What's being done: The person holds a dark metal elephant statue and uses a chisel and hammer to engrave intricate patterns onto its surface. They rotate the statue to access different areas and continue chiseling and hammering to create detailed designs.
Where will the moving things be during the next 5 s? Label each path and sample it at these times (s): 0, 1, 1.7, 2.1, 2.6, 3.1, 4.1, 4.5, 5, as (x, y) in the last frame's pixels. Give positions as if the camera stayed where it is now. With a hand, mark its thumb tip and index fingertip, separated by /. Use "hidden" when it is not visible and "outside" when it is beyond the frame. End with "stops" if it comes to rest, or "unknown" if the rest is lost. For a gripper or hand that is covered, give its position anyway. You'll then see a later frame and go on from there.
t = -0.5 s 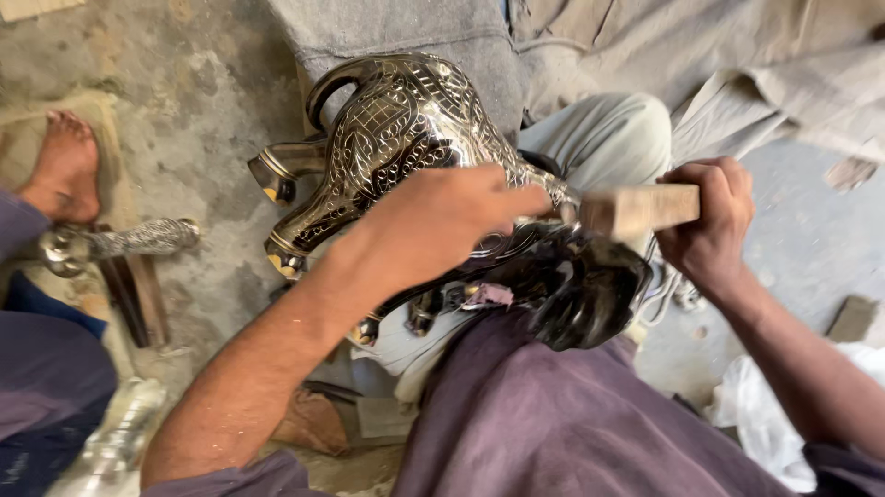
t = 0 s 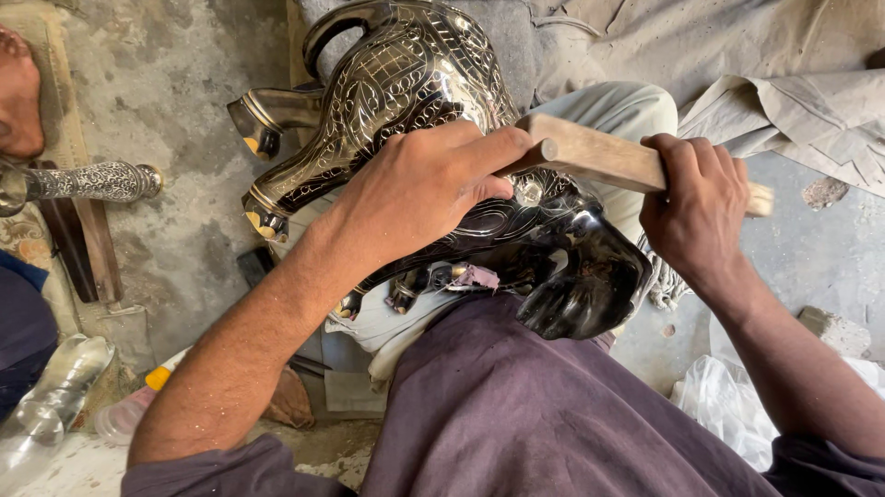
wooden mallet stick: (636, 166) (539, 131) (546, 116) (502, 263) (710, 121) (700, 99) (793, 118) (727, 188) (680, 160)
wooden-handled chisel: (523, 159) hidden (407, 216) (421, 226) (486, 170) (533, 144) (539, 163) (571, 189) (409, 144)
left hand: (513, 195)/(525, 141) (458, 187)/(438, 180) (446, 203)/(416, 198) (461, 224)/(442, 211) (517, 197)/(497, 159) (531, 182)/(529, 135) (521, 195)/(535, 153) (522, 197)/(554, 178) (429, 179)/(425, 142)
right hand: (660, 157)/(648, 128) (676, 117)/(634, 60) (649, 99)/(614, 64) (587, 184)/(565, 152) (717, 110)/(709, 88) (739, 146)/(758, 118) (722, 151)/(739, 142) (679, 197)/(688, 194) (647, 212)/(669, 191)

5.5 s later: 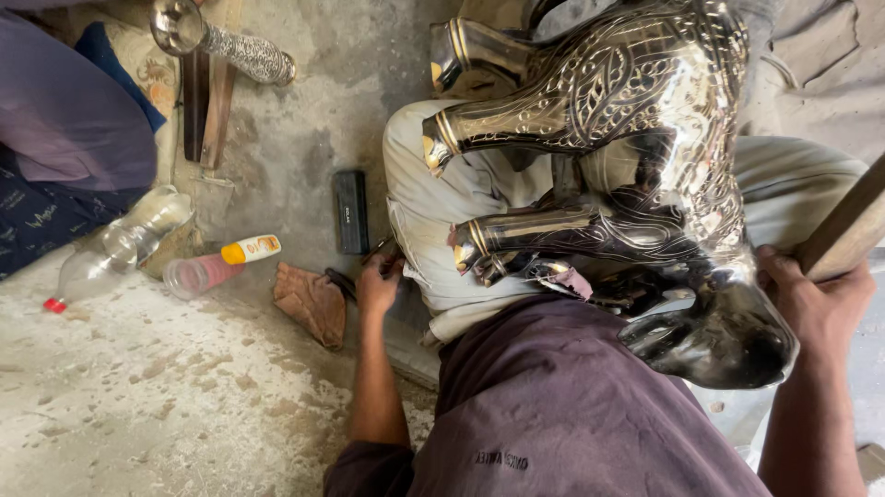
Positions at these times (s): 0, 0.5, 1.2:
wooden mallet stick: (850, 225) (877, 199) outside
left hand: (394, 257)/(384, 252) (373, 274)/(367, 265) (542, 148)/(533, 123)

